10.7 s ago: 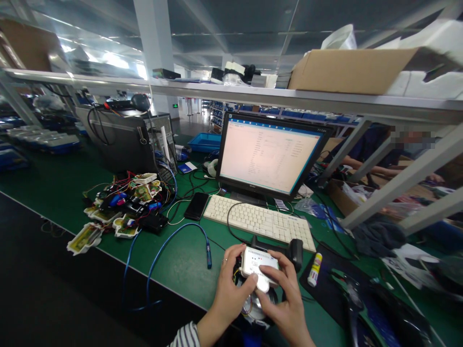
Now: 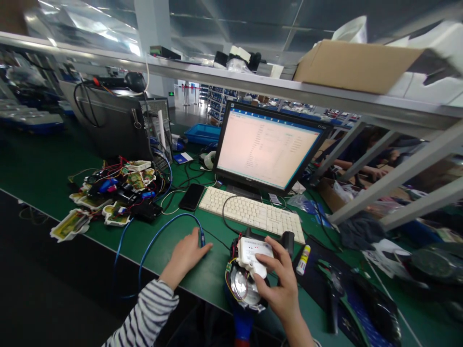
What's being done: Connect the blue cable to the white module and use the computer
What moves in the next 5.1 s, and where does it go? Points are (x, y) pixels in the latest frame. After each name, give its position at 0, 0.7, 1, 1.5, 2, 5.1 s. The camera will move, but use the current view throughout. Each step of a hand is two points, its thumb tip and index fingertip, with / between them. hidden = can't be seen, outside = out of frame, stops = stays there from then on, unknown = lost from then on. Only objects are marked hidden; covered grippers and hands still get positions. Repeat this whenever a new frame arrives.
blue cable with plug: (203, 240) (227, 225) (257, 226) (259, 232) (259, 232) (255, 236)
left hand: (208, 244)/(200, 233) (230, 232)/(217, 210) (253, 234)/(249, 213) (254, 240)/(253, 220) (252, 242)/(253, 222) (251, 244)/(255, 229)
right hand: (258, 269)/(258, 259) (253, 271)/(257, 258) (254, 270)/(262, 256) (254, 272)/(261, 259) (253, 271)/(261, 260) (362, 294)/(359, 281)

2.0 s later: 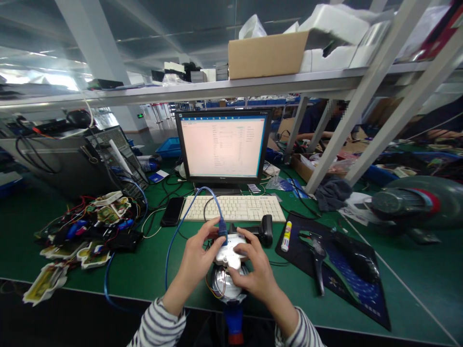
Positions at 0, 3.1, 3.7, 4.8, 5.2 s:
blue cable with plug: (223, 228) (218, 230) (220, 228) (182, 240) (181, 255)
left hand: (222, 239)/(220, 220) (220, 242)/(220, 226) (220, 240)/(219, 224) (184, 249)/(179, 236) (186, 262)/(180, 245)
right hand: (232, 266)/(235, 253) (342, 251)/(340, 239) (342, 250)/(343, 239) (343, 250)/(342, 239) (341, 250)/(347, 237)

